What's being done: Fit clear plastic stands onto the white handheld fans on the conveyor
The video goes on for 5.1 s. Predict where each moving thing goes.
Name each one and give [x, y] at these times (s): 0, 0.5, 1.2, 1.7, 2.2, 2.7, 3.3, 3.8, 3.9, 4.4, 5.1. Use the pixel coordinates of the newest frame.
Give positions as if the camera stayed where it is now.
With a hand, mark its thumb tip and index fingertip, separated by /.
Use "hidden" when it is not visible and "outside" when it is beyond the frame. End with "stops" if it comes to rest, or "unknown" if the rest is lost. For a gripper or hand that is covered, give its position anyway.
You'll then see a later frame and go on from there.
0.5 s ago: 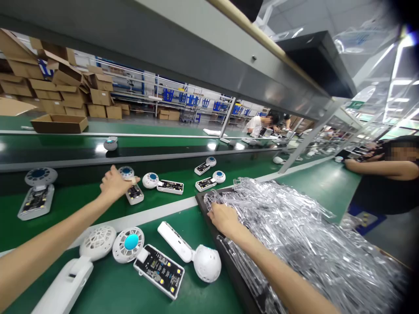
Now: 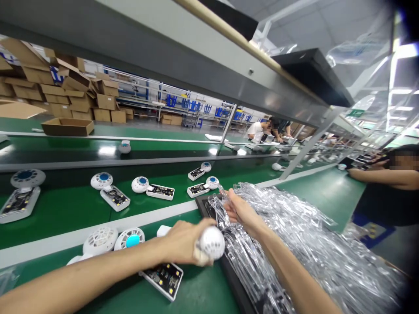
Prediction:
white handheld fan: [202, 241] [132, 172] [130, 169] [133, 165] [26, 175] stops
white handheld fan: [152, 188] [152, 188] [152, 188] [152, 188] [80, 199] [89, 175] [108, 176] [159, 176] [158, 178] [53, 198] [53, 198]
white handheld fan: [203, 186] [203, 186] [203, 186] [203, 186] [203, 186] [203, 186] [203, 186] [203, 186] [203, 186] [93, 210] [104, 184]
clear plastic stand: [224, 196] [93, 182] [126, 191] [137, 180] [26, 183] stops
clear plastic stand: hidden hidden hidden hidden [218, 207] [132, 188] [142, 189] [171, 188] [168, 190] hidden hidden
clear plastic stand: hidden hidden hidden hidden hidden hidden hidden hidden hidden [237, 193] [146, 183]
left hand: [208, 261]/[214, 220] [116, 143]/[145, 152] [155, 166]/[154, 168] [148, 164]/[144, 165] [79, 182]/[66, 189] [131, 151]/[121, 150] [149, 170]/[151, 175] [169, 172]/[167, 176] [168, 174]/[168, 179] [113, 204]/[120, 192] [135, 161]/[132, 157]
right hand: [226, 189]/[217, 192] [148, 185]/[153, 164] [151, 189]/[158, 169] [182, 188]/[186, 193] [224, 201]/[220, 202] [128, 190]/[137, 173] [143, 195]/[147, 172] [182, 176]/[177, 188] [198, 187]/[195, 192] [241, 198]/[235, 195] [146, 193]/[154, 178]

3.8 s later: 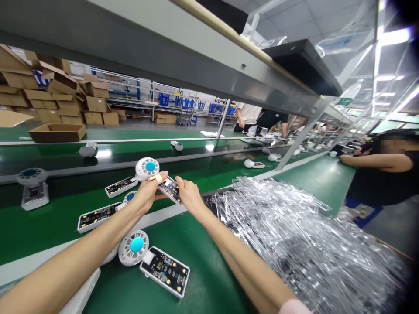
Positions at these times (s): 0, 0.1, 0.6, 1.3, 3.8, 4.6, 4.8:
white handheld fan: [158, 179] [157, 180] [39, 213] stops
white handheld fan: [106, 213] [106, 213] [90, 219] [94, 194] outside stops
white handheld fan: [123, 185] [123, 185] [123, 185] [123, 185] hidden [151, 178] [154, 175]
clear plastic stand: hidden hidden [236, 189] [145, 187] outside stops
clear plastic stand: hidden hidden hidden hidden [173, 186] [142, 193] [146, 189]
left hand: [167, 174]/[165, 178] [166, 175]/[166, 181] [112, 210]/[118, 197] [131, 165]/[128, 161] unknown
right hand: [181, 176]/[176, 189] [197, 186]/[195, 191] [240, 193]/[233, 190] [145, 196]/[152, 180] [186, 189]/[187, 181] [162, 196]/[166, 178] [162, 195]/[167, 175]

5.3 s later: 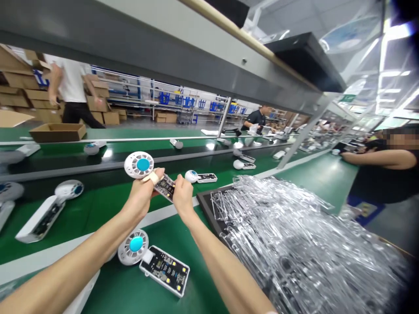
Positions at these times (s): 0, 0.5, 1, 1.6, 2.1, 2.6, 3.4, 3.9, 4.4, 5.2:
white handheld fan: [151, 260] [151, 260] [160, 236] [162, 208] [146, 190] [118, 194] [27, 208] stops
white handheld fan: [152, 174] [126, 181] stops
white handheld fan: [200, 177] [200, 177] [200, 177] [200, 177] [200, 177] [200, 177] [149, 181] [152, 178] [119, 188] [82, 187]
white handheld fan: [85, 286] [85, 286] [85, 286] [85, 286] [85, 286] [85, 286] [85, 286] [85, 286] [85, 286] [117, 194]
clear plastic stand: [166, 187] [131, 194] [72, 206] stops
clear plastic stand: hidden [213, 199] [167, 225] [158, 225] [156, 207] [116, 210] [21, 219] stops
clear plastic stand: hidden hidden hidden hidden hidden [216, 202] [155, 188] [166, 191] [126, 194] [98, 201]
clear plastic stand: hidden hidden hidden hidden hidden hidden hidden hidden [220, 204] [157, 188]
left hand: [167, 170]/[164, 171] [147, 223]/[152, 208] [142, 232]/[159, 212] [160, 209]/[168, 183] [166, 187]/[159, 182] unknown
right hand: [180, 174]/[169, 185] [213, 201]/[221, 195] [177, 234]/[174, 211] [174, 226]/[174, 203] [177, 183]/[165, 194] [219, 206]/[219, 197] [159, 196]/[163, 177] [178, 173]/[169, 182] [217, 208]/[222, 206] [158, 202]/[157, 190]

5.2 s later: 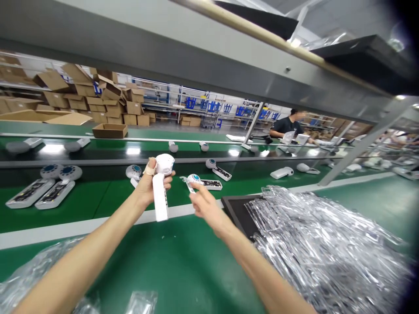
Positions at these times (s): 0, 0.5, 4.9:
white handheld fan: [204, 183] [204, 183] [111, 182]
clear plastic stand: [142, 188] [125, 189] hidden
clear plastic stand: [189, 185] [167, 190] hidden
left hand: [159, 157]/[170, 167] [149, 153]/[169, 157] [117, 166]/[117, 163]
right hand: [191, 196]/[188, 187] [167, 196]/[172, 178] [264, 225]/[245, 208]

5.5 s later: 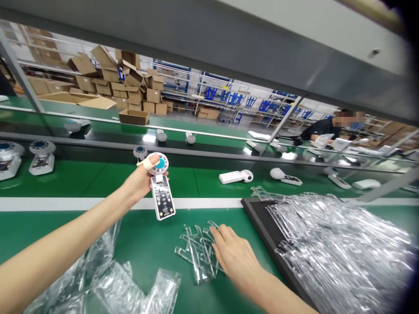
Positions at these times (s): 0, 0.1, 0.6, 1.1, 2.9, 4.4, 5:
white handheld fan: [160, 183] [163, 186] [168, 189] [172, 174] [18, 158] stops
white handheld fan: [140, 155] [140, 155] [140, 155] [140, 155] hidden [187, 161] [184, 157]
clear plastic stand: hidden [213, 237] [212, 226] [173, 187] [111, 160] stops
clear plastic stand: hidden hidden hidden hidden [169, 161] [189, 175] [180, 171]
left hand: [161, 155]/[160, 160] [163, 157]/[163, 162] [170, 162]/[169, 167] [176, 153]/[173, 153] unknown
right hand: [216, 244]/[211, 230] [215, 250]/[213, 231] [216, 238]/[211, 210] [178, 197]/[184, 175] [171, 171]/[173, 160] [208, 163]/[194, 168] [214, 170]/[213, 174]

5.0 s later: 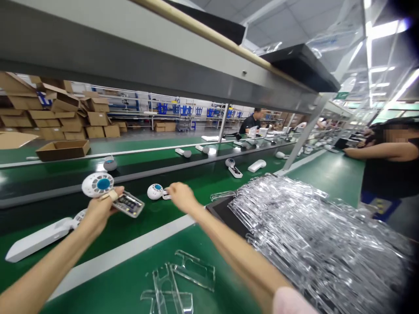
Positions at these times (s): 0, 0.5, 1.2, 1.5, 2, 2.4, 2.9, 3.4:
white handheld fan: [113, 194] [86, 196] stops
white fan with soccer-ball head: [48, 234] [29, 238] outside hidden outside outside outside outside
white handheld fan: [160, 192] [160, 192] [160, 192] [160, 192] [160, 192] [160, 192] [74, 220] [106, 204]
clear plastic stand: hidden hidden [62, 240] [57, 246] [61, 253] outside hidden hidden
clear plastic stand: [195, 270] [195, 270] [195, 270] [195, 270] [195, 270] [195, 270] [184, 258] [115, 217]
right hand: [169, 188]/[169, 193] [207, 187]/[207, 186] [76, 237]/[86, 202] [86, 248]/[100, 206] [105, 212]/[90, 228] [144, 243]/[150, 230] [199, 266]/[187, 244] [120, 226]/[125, 199]

